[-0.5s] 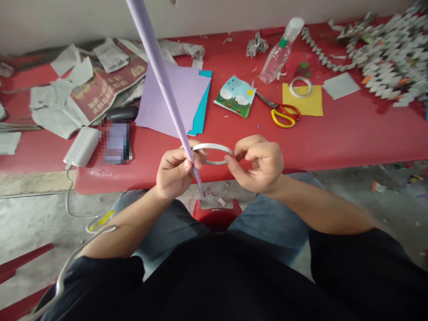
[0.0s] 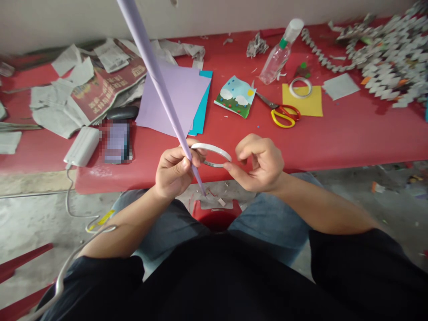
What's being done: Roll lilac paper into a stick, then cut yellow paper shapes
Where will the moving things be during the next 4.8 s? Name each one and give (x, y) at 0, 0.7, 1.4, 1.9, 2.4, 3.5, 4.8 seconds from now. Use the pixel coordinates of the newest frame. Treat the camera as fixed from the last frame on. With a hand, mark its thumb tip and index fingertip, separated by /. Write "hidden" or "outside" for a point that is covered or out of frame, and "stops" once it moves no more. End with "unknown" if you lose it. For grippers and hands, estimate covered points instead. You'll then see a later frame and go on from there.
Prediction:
rolled lilac paper stick: (165, 96) (170, 98) (174, 98) (157, 103) (196, 111) (233, 109) (235, 114)
thin white tape roll: (211, 155) (208, 156) (209, 155) (200, 150) (210, 157) (212, 163) (214, 175)
left hand: (190, 160)/(197, 165) (191, 157)/(199, 162) (192, 151)/(197, 158) (183, 148)/(189, 155) (196, 145)/(201, 150) (207, 155)/(212, 161) (214, 160)/(216, 173)
right hand: (228, 164)/(241, 163) (232, 162)/(230, 164) (232, 166)/(234, 168) (233, 159)/(234, 157) (227, 158)/(226, 160) (222, 156)/(226, 156) (225, 171)/(225, 175)

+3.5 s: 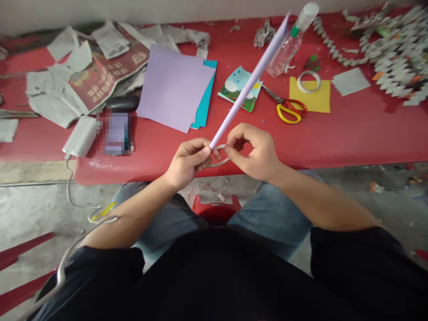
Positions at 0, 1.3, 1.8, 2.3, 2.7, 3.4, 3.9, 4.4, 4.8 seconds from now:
rolled lilac paper stick: (241, 98) (244, 103) (246, 99) (230, 90) (217, 89) (193, 93) (202, 97) (199, 93) (230, 100)
thin white tape roll: (217, 156) (217, 169) (208, 170) (206, 160) (215, 163) (208, 144) (166, 119) (179, 152) (179, 152)
short white tape strip: hidden hidden hidden (220, 146) (224, 147) (219, 146) (227, 135) (217, 142) (216, 148)
left hand: (211, 147)/(216, 154) (218, 153)/(220, 166) (215, 153)/(217, 166) (203, 145)/(207, 157) (206, 142)/(205, 156) (195, 127)/(198, 137) (185, 120)/(187, 127) (198, 126)/(199, 137) (212, 141)/(214, 148)
right hand: (226, 148)/(231, 149) (228, 165)/(229, 169) unknown

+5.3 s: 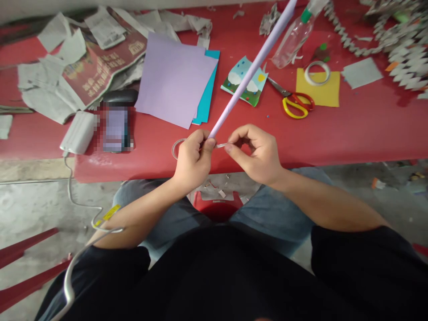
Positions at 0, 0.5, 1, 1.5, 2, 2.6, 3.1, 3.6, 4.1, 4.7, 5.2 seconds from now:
rolled lilac paper stick: (241, 88) (241, 89) (247, 88) (232, 91) (232, 88) (223, 81) (224, 82) (208, 78) (225, 83) (228, 84) (290, 114)
short white tape strip: (222, 144) (220, 147) (223, 143) (228, 141) (235, 139) (234, 131) (236, 129) (226, 134) (225, 134) (228, 126) (224, 118)
left hand: (213, 138)/(213, 148) (214, 139)/(214, 149) (218, 138)/(218, 148) (227, 141)/(219, 154) (222, 136)/(224, 144) (216, 133)/(223, 139) (217, 135)/(224, 141) (210, 129)/(215, 136) (217, 135)/(221, 143) (218, 139)/(223, 144) (226, 155)/(230, 148)
right hand: (224, 148)/(230, 145) (222, 149)/(230, 149) (223, 145)/(230, 150) (222, 158)/(222, 167) (234, 145)/(242, 141) (230, 139)/(240, 131) (232, 140)/(240, 130) (234, 140)/(230, 139) (227, 135)/(235, 134) (225, 153)/(229, 153) (228, 150)/(225, 151)

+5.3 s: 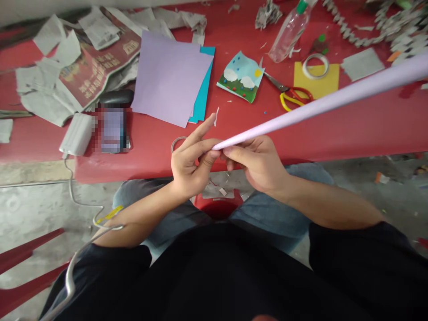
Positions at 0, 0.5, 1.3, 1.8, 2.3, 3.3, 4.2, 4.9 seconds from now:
rolled lilac paper stick: (288, 119) (284, 121) (239, 89) (274, 101) (242, 92) (222, 89) (230, 95) (237, 99)
short white tape strip: (216, 116) (215, 115) (228, 123) (219, 120) (224, 124) (233, 131) (241, 134) (238, 135)
left hand: (219, 155)/(224, 145) (218, 153)/(225, 145) (218, 144)/(226, 142) (222, 151)/(226, 144) (219, 145)/(227, 143) (217, 142)/(223, 152) (218, 145)/(221, 158) (219, 147)/(224, 158)
right hand: (221, 149)/(218, 148) (223, 147)/(221, 150) (224, 140)/(228, 148) (223, 144)/(227, 151) (225, 143)/(231, 149) (230, 147)/(226, 146) (227, 151)/(224, 151) (232, 154)/(230, 161)

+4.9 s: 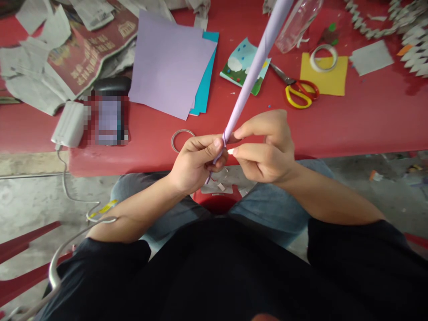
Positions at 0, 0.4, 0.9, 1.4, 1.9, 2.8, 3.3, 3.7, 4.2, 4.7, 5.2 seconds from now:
rolled lilac paper stick: (248, 85) (244, 86) (263, 89) (273, 90) (274, 91) (269, 92) (269, 113) (272, 115) (273, 109) (254, 94) (202, 76)
short white tape strip: (246, 126) (244, 127) hidden hidden hidden (229, 110) (224, 100) (226, 99) (227, 101) (221, 138) (219, 157)
left hand: (225, 139)/(229, 151) (225, 138)/(234, 143) (230, 141)/(238, 144) (234, 145)/(238, 155) (233, 144)/(245, 140) (226, 143)/(239, 121) (218, 144)/(228, 115) (216, 145)/(230, 114) (221, 144)/(234, 118) (224, 139)/(234, 126) (197, 116)/(207, 112)
right hand: (240, 147)/(237, 154) (238, 153)/(239, 162) (235, 149)/(236, 147) (235, 140)/(235, 139) (235, 139)/(232, 138) unknown

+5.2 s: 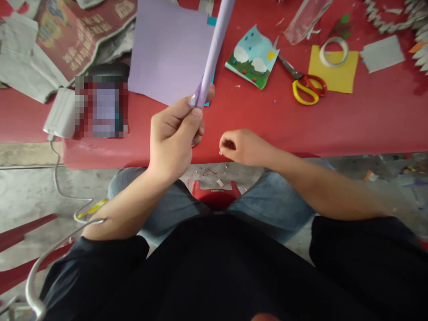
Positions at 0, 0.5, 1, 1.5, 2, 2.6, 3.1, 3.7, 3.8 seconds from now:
rolled lilac paper stick: (212, 59) (213, 61) (272, 86) (286, 92) (289, 140) (271, 171) (264, 187) (284, 171) (286, 169)
left hand: (204, 106)/(214, 101) (204, 109)/(215, 111) (227, 134)/(232, 144) (230, 140)/(229, 154) (235, 139)/(228, 139) (229, 141)/(226, 142) (230, 142)/(224, 145) (238, 148)/(225, 151) (237, 148)/(225, 151)
right hand: (222, 146)/(223, 148) (217, 152)/(212, 141) (231, 136)/(231, 124) (232, 137)/(229, 131) (239, 135)/(234, 129) (231, 146)/(226, 139) (230, 152)/(224, 144) (232, 152)/(228, 146) (230, 152)/(228, 145)

